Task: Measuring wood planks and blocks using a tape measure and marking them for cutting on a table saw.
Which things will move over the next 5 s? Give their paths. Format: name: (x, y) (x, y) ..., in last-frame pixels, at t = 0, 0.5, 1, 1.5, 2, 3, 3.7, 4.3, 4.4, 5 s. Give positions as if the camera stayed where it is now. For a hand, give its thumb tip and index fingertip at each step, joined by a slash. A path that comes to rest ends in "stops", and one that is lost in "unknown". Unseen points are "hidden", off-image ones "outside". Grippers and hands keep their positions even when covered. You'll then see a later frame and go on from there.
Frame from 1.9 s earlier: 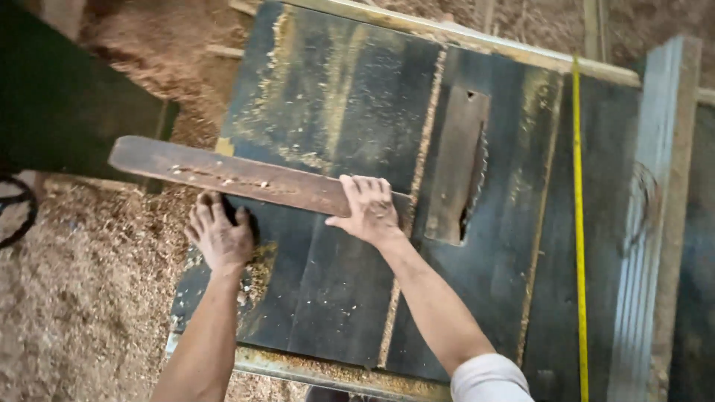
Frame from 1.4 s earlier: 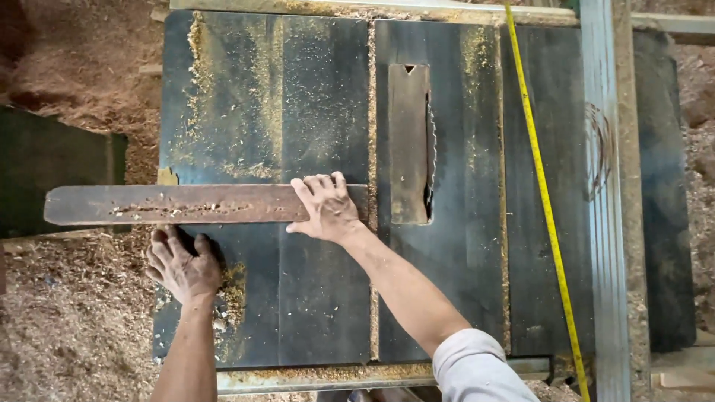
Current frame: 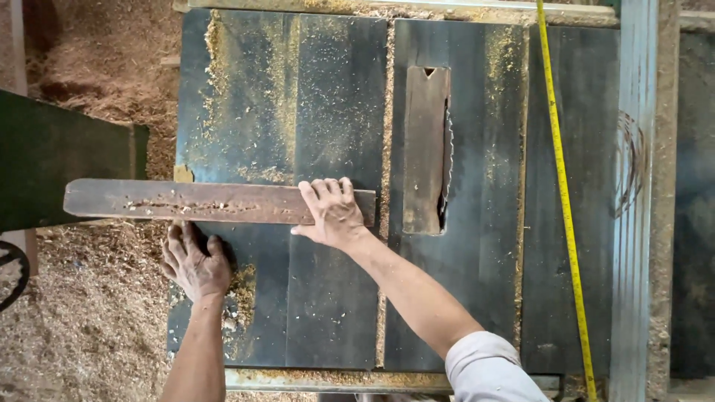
long brown wooden plank: (220, 202) (218, 202) (217, 204) (287, 208) (227, 212) (222, 209) (221, 205) (224, 207) stops
yellow tape measure: (565, 203) (565, 203) (565, 203) (559, 162) (555, 133) (496, 194) (485, 194) (513, 195) (510, 194) (513, 200)
left hand: (214, 238)/(185, 223) (214, 237)/(185, 223) (215, 239)/(186, 225) (254, 238)/(230, 224) (315, 230)/(288, 203) (347, 204)/(319, 177) (344, 182)/(336, 168) (337, 177)/(335, 184) (336, 177)/(337, 183) (341, 190)/(327, 183)
right hand: (297, 232)/(303, 186) (300, 233)/(302, 188) (296, 234)/(301, 189) (398, 240)/(418, 210) (560, 235)/(569, 238) (508, 193)/(513, 195) (487, 193)/(500, 195) (532, 189)/(542, 191) (509, 194)/(523, 188) (468, 194)/(475, 195)

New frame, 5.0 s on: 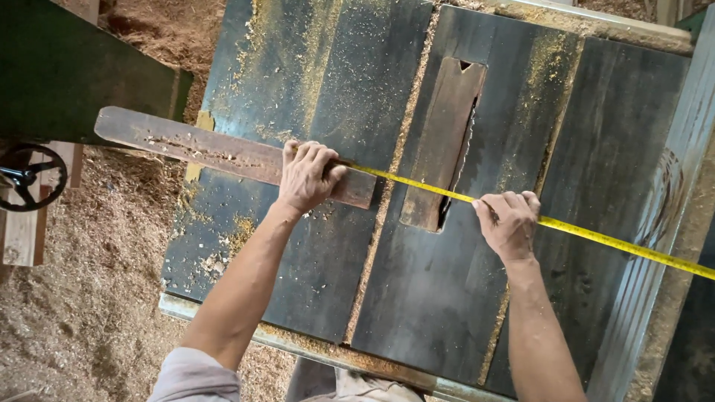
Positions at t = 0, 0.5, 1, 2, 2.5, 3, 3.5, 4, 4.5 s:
long brown wooden plank: (236, 156) (237, 155) (237, 155) (235, 155) (233, 155) (227, 157) (237, 165) (210, 162) (209, 155)
yellow tape measure: (516, 214) (510, 212) (502, 209) (511, 209) (531, 215) (502, 214) (442, 160) (346, 194) (345, 191)
left hand: (347, 167)/(335, 157) (336, 213)/(340, 151) (337, 211)/(337, 157) (336, 206)/(336, 159) (338, 205)/(338, 159) (335, 210)/(330, 162) (271, 169)/(242, 172) (203, 165)/(191, 164) (204, 171)/(196, 162)
right hand: (475, 200)/(482, 203) (475, 200)/(480, 201) (472, 199)/(478, 202) (473, 199)/(479, 200) (475, 200)/(478, 202) (473, 201)/(476, 205) (476, 197)/(486, 201) (311, 208)/(321, 166) (304, 200)/(311, 158)

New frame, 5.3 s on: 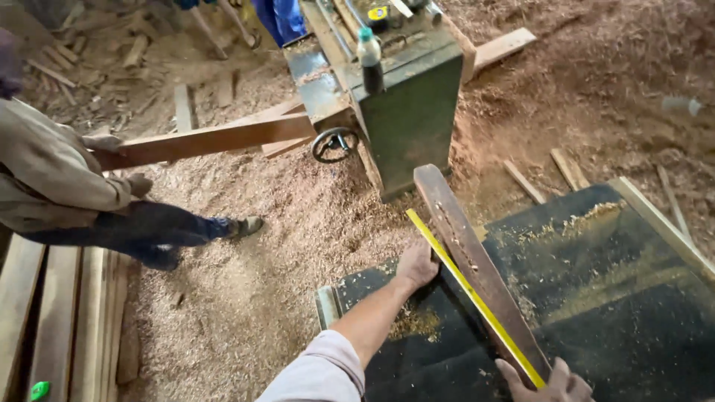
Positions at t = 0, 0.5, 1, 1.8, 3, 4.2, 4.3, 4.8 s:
long brown wooden plank: (480, 274) (473, 263) (473, 263) (490, 278) (507, 291) (504, 286) (500, 285) (495, 281)
yellow tape measure: (483, 307) outside outside outside outside outside outside outside
left hand: (434, 256)/(434, 250) outside/(580, 375) (585, 395)/(580, 387) outside/(584, 384) outside (576, 388)/(596, 385) (565, 382)/(577, 371) outside/(570, 377)
right hand: (501, 360)/(557, 365) outside outside outside outside outside outside outside

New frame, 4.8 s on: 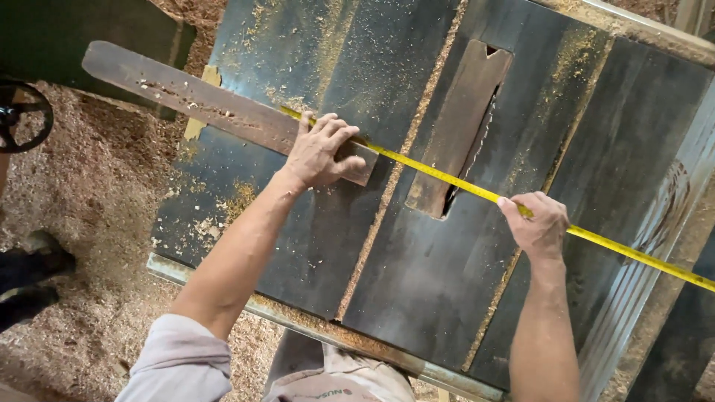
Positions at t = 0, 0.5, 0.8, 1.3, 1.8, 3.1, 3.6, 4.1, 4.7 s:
yellow tape measure: (497, 200) (513, 206) (501, 204) (503, 205) (508, 207) (519, 203) stops
left hand: (366, 162)/(358, 129) (350, 190)/(363, 130) (350, 188)/(362, 134) (348, 189)/(363, 127) (352, 192)/(364, 131) (353, 194)/(365, 127) (355, 193)/(367, 127) (470, 167)/(484, 151) (482, 148)/(479, 150)
right hand: (503, 197)/(508, 206) (495, 200)/(496, 193) (483, 198)/(483, 194) (485, 197)/(489, 200) (496, 203)/(504, 207) (502, 196)/(511, 202) stops

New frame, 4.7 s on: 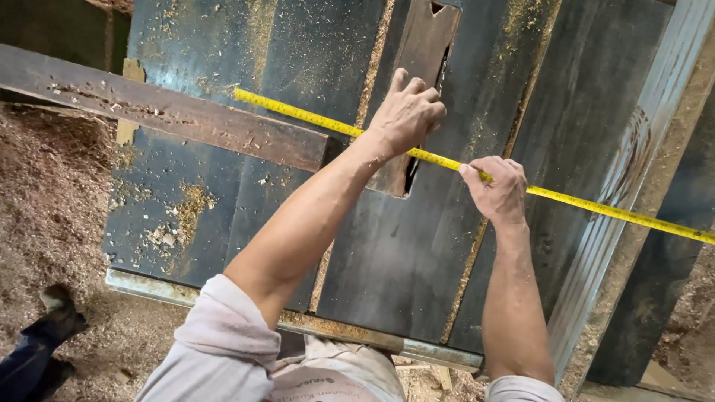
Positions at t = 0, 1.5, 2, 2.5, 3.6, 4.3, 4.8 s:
yellow tape measure: (475, 172) (459, 171) (455, 172) (454, 170) (446, 169) (464, 173) (467, 176)
left hand: (436, 119)/(433, 121) (307, 103)/(308, 93) (294, 118)/(293, 115) (300, 118)/(293, 112) (294, 182)/(284, 109) (286, 173)/(284, 113) (288, 173)/(285, 113)
right hand: (463, 167)/(468, 172) (465, 171)/(473, 173) (462, 170)/(472, 176) (448, 166)/(457, 168) (443, 164)/(451, 168) stops

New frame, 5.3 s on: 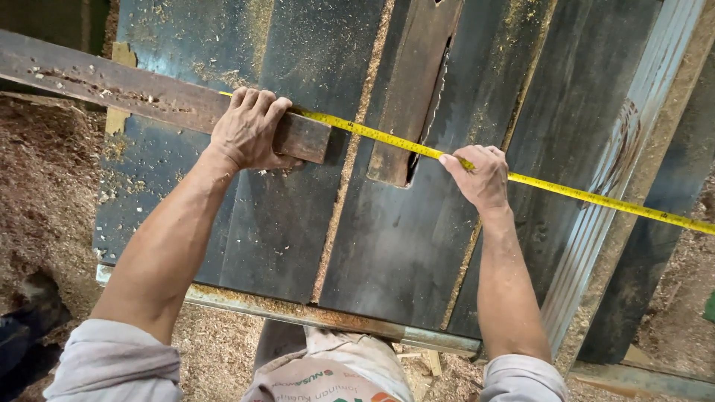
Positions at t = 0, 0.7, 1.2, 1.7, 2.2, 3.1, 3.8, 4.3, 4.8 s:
yellow tape measure: (469, 165) (468, 163) (468, 163) (468, 162) (469, 162) (468, 162) (444, 156) (458, 159) (470, 161)

